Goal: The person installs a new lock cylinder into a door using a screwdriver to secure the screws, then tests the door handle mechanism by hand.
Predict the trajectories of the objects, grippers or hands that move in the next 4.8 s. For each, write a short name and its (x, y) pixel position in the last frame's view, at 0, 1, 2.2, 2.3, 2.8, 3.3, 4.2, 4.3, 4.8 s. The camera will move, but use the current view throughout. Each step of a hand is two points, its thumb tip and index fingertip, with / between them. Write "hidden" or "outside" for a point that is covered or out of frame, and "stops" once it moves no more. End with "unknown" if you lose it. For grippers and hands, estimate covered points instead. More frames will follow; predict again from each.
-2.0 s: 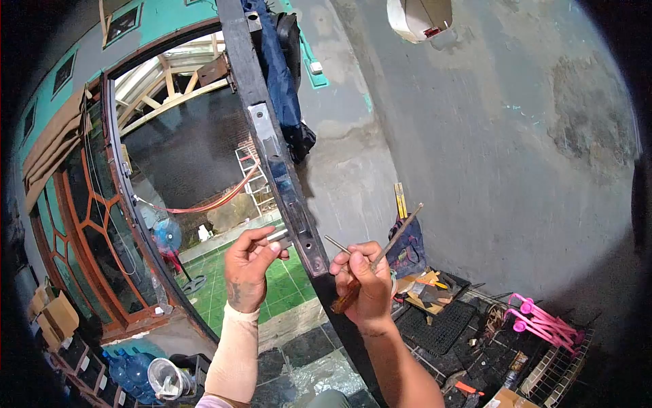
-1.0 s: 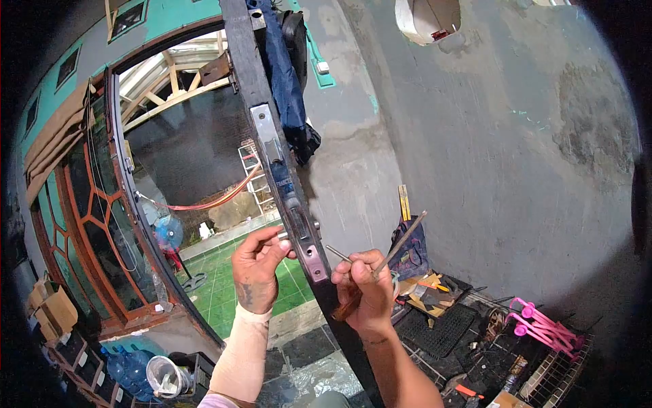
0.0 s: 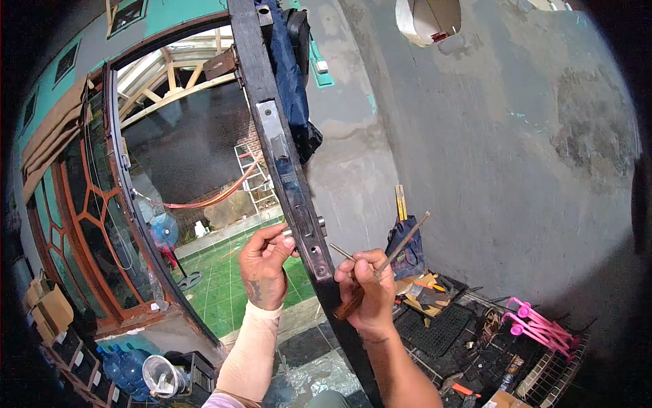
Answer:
metal lock cylinder: (290, 236) (288, 236) (269, 242) (271, 241) (270, 244) hidden hidden hidden hidden
screwdriver with amber handle: (382, 267) (347, 223) (334, 233) (336, 233) (335, 231) (336, 224) (350, 237) (357, 242) (367, 280)
black panelled door: (295, 197) (295, 197) (295, 197) (295, 197) (295, 197) (295, 197) (283, 160) (282, 159) (279, 164)
left hand: (290, 238)/(285, 225) (288, 242)/(282, 227) (272, 248)/(263, 230) (277, 254)/(265, 233) (277, 253)/(261, 227) (275, 252)/(308, 237) (282, 237)/(291, 229) (283, 238)/(292, 230) (285, 236)/(299, 227)
right hand: (366, 258)/(358, 256) (318, 233)/(321, 233) (303, 237)/(307, 237) (304, 236)/(308, 237) (303, 237)/(308, 237) (304, 234)/(308, 238) (322, 241)/(327, 246) (331, 244)/(336, 252) (343, 285)/(342, 292)

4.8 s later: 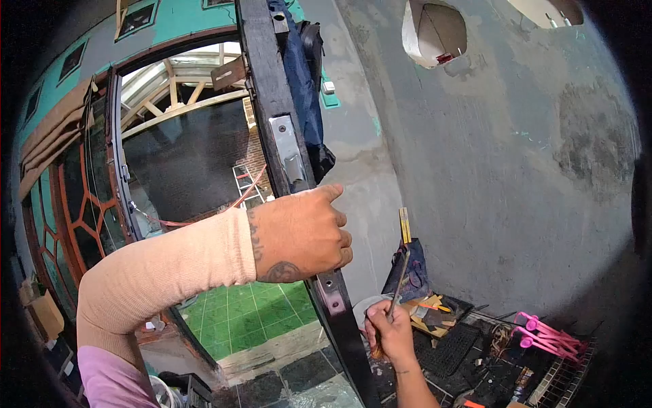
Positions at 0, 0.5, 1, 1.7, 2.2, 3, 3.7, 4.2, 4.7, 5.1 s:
screwdriver with amber handle: (394, 303) (391, 310) (397, 315) (418, 302) (407, 325) (388, 324) (380, 321) (374, 326) (380, 317) (378, 317)
long metal screw: hidden hidden hidden (350, 305) (340, 289) (346, 282) (345, 277) stops
black panelled door: (293, 184) (293, 183) (287, 181) (293, 183) (297, 182) (306, 174) (310, 182) stops
left hand: (319, 260)/(333, 250) (314, 262)/(330, 252) (318, 261)/(330, 250) (313, 263)/(324, 252) (312, 259)/(320, 251) (335, 251)/(328, 245) (336, 255)/(331, 244) (338, 252)/(332, 242) (334, 256)/(327, 243) (335, 257)/(326, 244)
right hand: (369, 310)/(368, 317) (364, 318)/(364, 324) (369, 319)/(371, 321) (363, 297)/(374, 289) (358, 300)/(361, 295) (359, 298)/(361, 293) (359, 291)/(353, 283) (356, 290)/(353, 283) (354, 288)/(356, 285) (350, 284)/(354, 286)

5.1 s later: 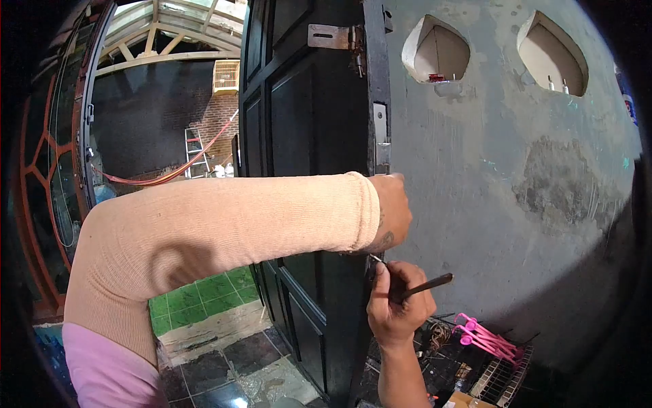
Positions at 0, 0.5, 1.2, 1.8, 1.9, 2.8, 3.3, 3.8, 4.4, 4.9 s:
right hand: (382, 265)/(391, 266) (380, 263)/(390, 262) (379, 266)/(384, 261) (381, 265)/(386, 260) (381, 264)/(387, 260) (380, 265)/(385, 261) (376, 264)/(383, 262) (377, 262)/(382, 258) stops

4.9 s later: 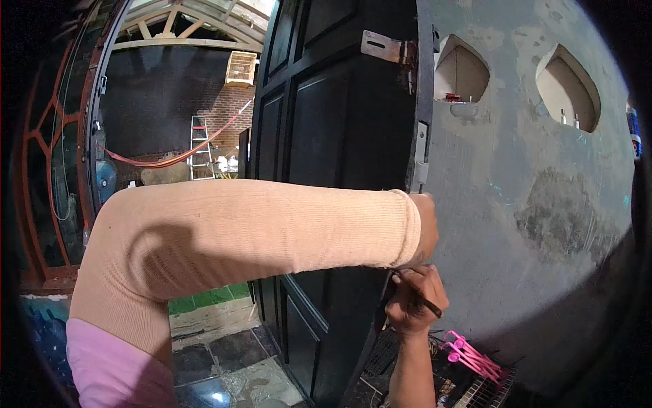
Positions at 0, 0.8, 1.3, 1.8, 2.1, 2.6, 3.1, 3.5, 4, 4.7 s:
screwdriver with amber handle: (423, 302) (427, 305) (429, 304) (426, 308) (425, 303) (438, 285) (430, 279) (418, 275) stops
black panelled door: (336, 171) (338, 175) (339, 177) (338, 178) (336, 177) (338, 187) (339, 216) stops
left hand: (391, 256)/(384, 244) (387, 258)/(382, 245) (385, 260)/(379, 246) (378, 261)/(378, 245) (386, 260)/(378, 246) (382, 267)/(378, 252) (346, 284)/(340, 236) (365, 272)/(363, 238) (368, 266)/(364, 240) (369, 265)/(366, 240)
right hand: (398, 277)/(403, 271) (397, 271)/(407, 270) (395, 275)/(406, 272) (395, 276)/(403, 273) (397, 275)/(403, 274) (390, 278)/(400, 275) (393, 280)/(410, 259) (396, 277)/(406, 254) stops

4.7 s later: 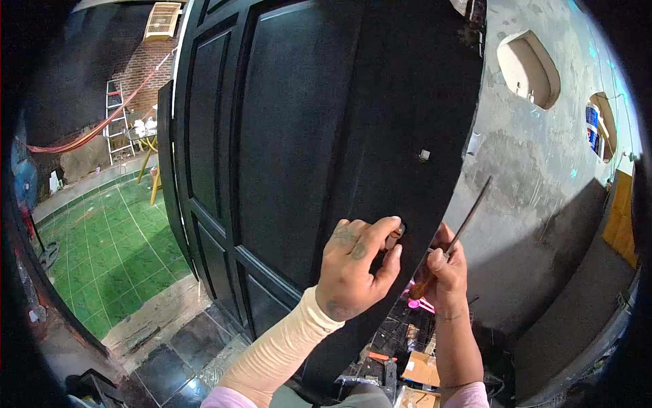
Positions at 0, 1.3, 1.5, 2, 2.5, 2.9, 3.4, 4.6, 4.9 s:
metal lock cylinder: (394, 236) (331, 283) (346, 290) (368, 300) (369, 297) (407, 306) (428, 310) (427, 309) (424, 306)
screwdriver with amber handle: (448, 250) (456, 263) (460, 264) (469, 260) (471, 284) (474, 305) (483, 320) (462, 309) (477, 311)
long metal screw: hidden (427, 242) (432, 242) (434, 241) (435, 283) (433, 312) (444, 315) (435, 315) (439, 312)
left hand: (391, 245)/(398, 219) (327, 287)/(351, 250) (343, 293)/(364, 256) (365, 297)/(382, 261) (351, 304)/(369, 269) (397, 320)/(407, 273) (430, 333)/(419, 276) (439, 334)/(414, 278) (439, 331)/(407, 276)
right hand: (436, 251)/(423, 223) (431, 246)/(432, 244) (437, 244)/(442, 242) (443, 245)/(446, 246) (452, 278)/(447, 278) (446, 310)/(443, 306) (451, 315)/(459, 309) (446, 317)/(444, 317) (451, 317)/(447, 307)

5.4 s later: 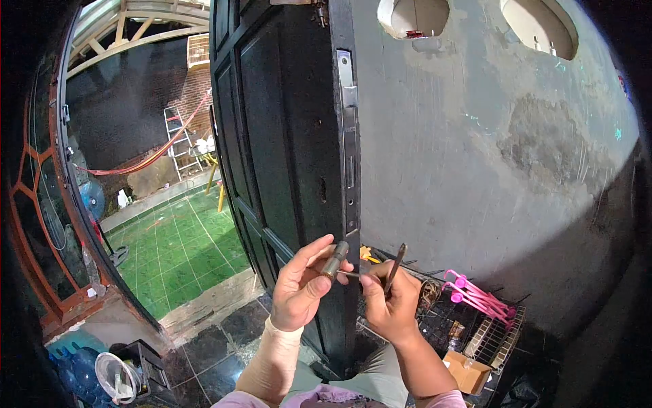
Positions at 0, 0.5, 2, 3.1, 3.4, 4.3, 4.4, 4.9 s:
metal lock cylinder: (335, 261) (327, 254) (317, 191) (291, 201) stops
screwdriver with amber handle: (389, 283) (401, 291) (416, 229) (395, 246) (389, 246) (390, 254) stops
long metal screw: (350, 273) (347, 284) (371, 207) (359, 252) (351, 253) (352, 258) stops
left hand: (325, 282)/(327, 234) (315, 261)/(325, 236) (312, 207)/(305, 181) (283, 220)/(284, 187) (288, 215)/(292, 188) stops
right hand: (364, 275)/(371, 282) (363, 281)/(361, 280) (389, 207)/(393, 209) (378, 242)/(371, 246) (369, 246)/(364, 248) stops

